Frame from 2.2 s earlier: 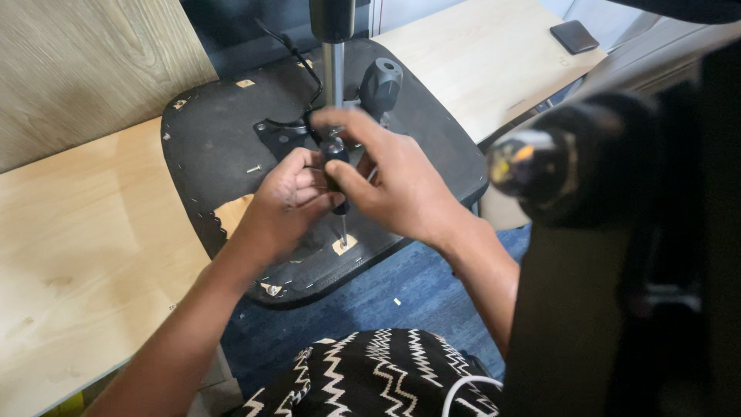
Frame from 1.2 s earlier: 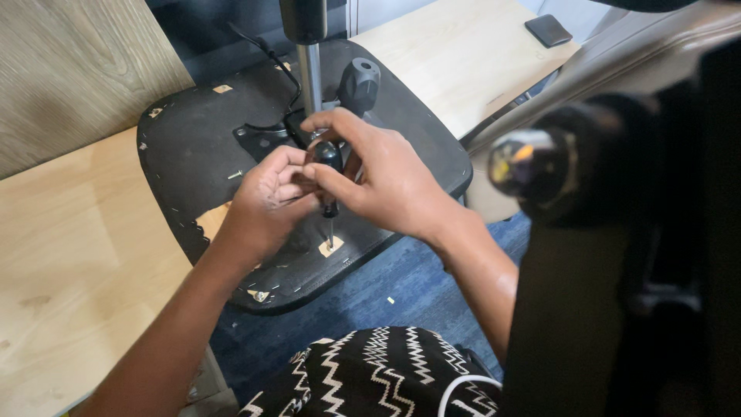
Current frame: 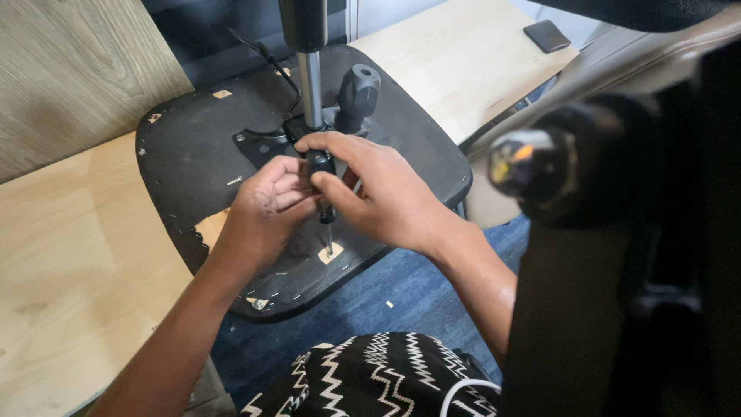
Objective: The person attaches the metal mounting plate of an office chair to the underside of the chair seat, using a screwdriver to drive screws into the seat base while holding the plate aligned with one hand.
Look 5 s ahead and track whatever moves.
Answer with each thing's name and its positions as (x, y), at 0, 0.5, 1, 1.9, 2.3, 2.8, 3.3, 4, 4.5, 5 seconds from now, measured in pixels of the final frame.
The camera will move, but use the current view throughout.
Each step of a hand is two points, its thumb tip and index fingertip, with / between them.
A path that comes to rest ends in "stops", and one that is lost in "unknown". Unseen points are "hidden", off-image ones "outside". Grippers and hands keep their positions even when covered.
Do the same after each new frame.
left hand: (319, 198)/(320, 173) (326, 198)/(318, 173) (326, 196)/(321, 173) (329, 204)/(329, 175) (327, 214)/(329, 179) (327, 206)/(329, 174) (332, 206)/(335, 177) (333, 211)/(331, 186) (336, 210)/(343, 182) (333, 210)/(339, 181)
right hand: (314, 181)/(302, 140) (321, 179)/(313, 138) (323, 171)/(319, 139) (313, 178)/(318, 149) (318, 185)/(317, 159) (326, 180)/(317, 149) (323, 186)/(309, 148) (315, 179)/(322, 143) (328, 180)/(321, 146) (330, 184)/(312, 143)

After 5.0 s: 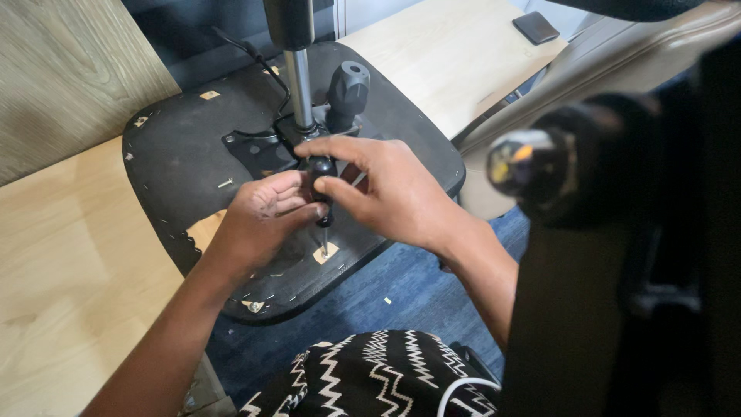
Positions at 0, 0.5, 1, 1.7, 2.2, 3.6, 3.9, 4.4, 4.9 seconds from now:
left hand: (324, 211)/(329, 181) (318, 206)/(321, 181) (320, 207)/(324, 191) (322, 211)/(333, 190) (322, 209)/(330, 194) (321, 218)/(329, 196) (325, 210)/(336, 193) (317, 210)/(325, 193) (319, 215)/(322, 200)
right hand: (318, 186)/(299, 145) (307, 180)/(327, 144) (306, 185)/(309, 139) (320, 197)/(311, 147) (304, 189)/(313, 153) (305, 191)/(309, 147) (311, 188)/(311, 146) (300, 185)/(300, 139) (301, 190)/(309, 145)

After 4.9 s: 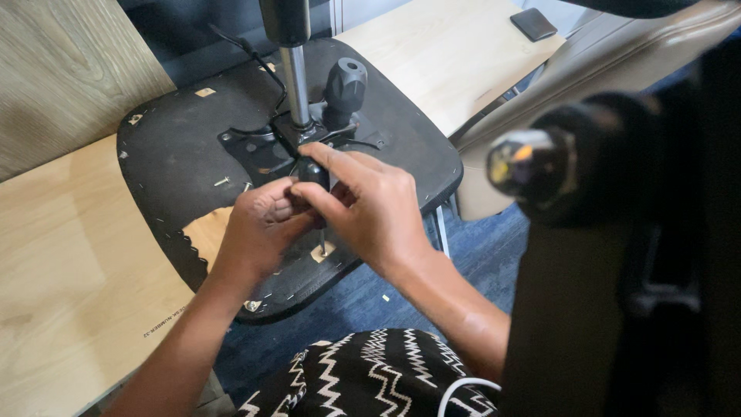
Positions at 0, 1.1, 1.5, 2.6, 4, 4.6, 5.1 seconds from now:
left hand: (317, 215)/(319, 200) (323, 213)/(327, 197) (322, 210)/(321, 201) (321, 209)/(327, 192) (329, 222)/(332, 206) (320, 231)/(329, 210) (320, 229)/(330, 216)
right hand: (299, 189)/(306, 144) (306, 192)/(299, 143) (294, 193)/(296, 143) (295, 186)/(309, 146) (320, 194)/(311, 146) (306, 205)/(284, 155) (308, 209)/(296, 159)

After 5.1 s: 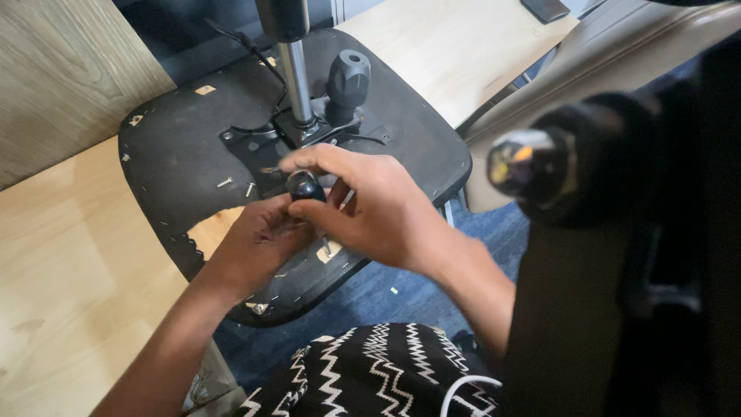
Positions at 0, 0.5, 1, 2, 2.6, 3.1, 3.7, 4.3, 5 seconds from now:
black-handled screwdriver: (310, 203) (312, 202) (312, 202) (316, 197) (319, 198) (324, 200) (368, 163) (379, 174) (472, 163)
small silver screw: (249, 190) (249, 190) (249, 190) (249, 190) (249, 190) (249, 190) hidden hidden (367, 212)
left hand: (319, 231)/(329, 217) (317, 222)/(322, 208) (319, 226)/(326, 215) (325, 221)/(332, 198) (326, 225)/(331, 205) (327, 225)/(335, 210) (268, 204)/(264, 180) (254, 191)/(255, 189) (359, 211)/(361, 201)
right hand: (302, 213)/(288, 163) (292, 204)/(290, 155) (296, 206)/(292, 154) (308, 200)/(301, 160) (314, 206)/(306, 172) (316, 208)/(304, 162) (357, 158)/(370, 128) (372, 173)/(385, 147) (475, 153)/(493, 131)

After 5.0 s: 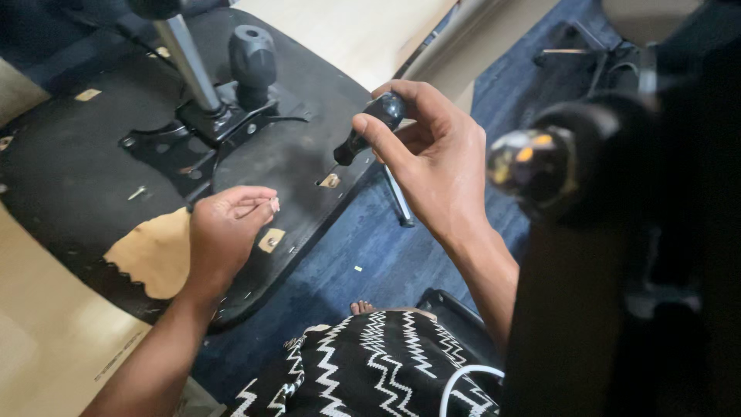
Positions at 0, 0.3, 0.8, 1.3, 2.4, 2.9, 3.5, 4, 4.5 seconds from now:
black-handled screwdriver: (364, 132) (383, 134) (356, 126) (355, 124) (372, 123) (357, 122) (355, 112) (350, 115) (348, 117)
small silver screw: (274, 205) (282, 191) (246, 199) hidden (273, 195) stops
small silver screw: (331, 181) (331, 181) (331, 181) (331, 181) (344, 179) (356, 173) (362, 165) (358, 167) (363, 171)
left hand: (275, 204)/(276, 193) (283, 194)/(281, 182) (251, 199)/(250, 190) (290, 193)/(278, 165) (339, 186)/(337, 175) (342, 184)/(339, 175) (344, 174)/(339, 167) (340, 176)/(342, 167) (346, 168)/(348, 159)
right hand: (362, 121)/(379, 95) (379, 124)/(398, 98) (347, 117)/(366, 89) (346, 118)/(363, 90) (361, 116)/(378, 91) (346, 110)/(375, 81) (356, 91)/(352, 57) (359, 98)/(349, 62) (342, 97)/(338, 57)

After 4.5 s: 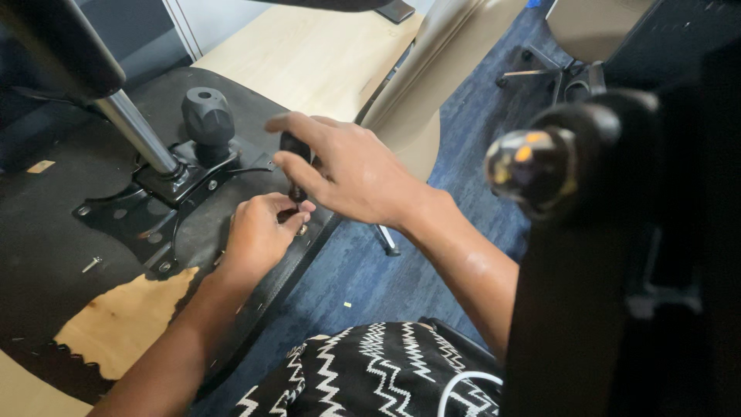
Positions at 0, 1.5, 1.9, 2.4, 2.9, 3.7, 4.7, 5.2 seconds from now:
black-handled screwdriver: (296, 169) (299, 173) (296, 171) (296, 175) (288, 180) (265, 184) (248, 200) (243, 204)
small silver screw: (301, 227) (296, 233) (290, 234) (282, 235) (273, 239) (256, 246) (246, 268) (238, 274)
left hand: (305, 215)/(307, 205) (306, 204)/(304, 191) (300, 198)/(306, 190) (306, 204)/(297, 195) (303, 207)/(291, 187) (279, 209)/(269, 195) (262, 223)/(248, 194) (256, 227)/(251, 195)
right hand: (276, 159)/(272, 121) (275, 163)/(308, 155) (277, 160)/(299, 145) (273, 162)/(297, 153) (262, 177)/(290, 159) (253, 190)/(241, 157) (239, 203)/(219, 173) (236, 207)/(216, 181)

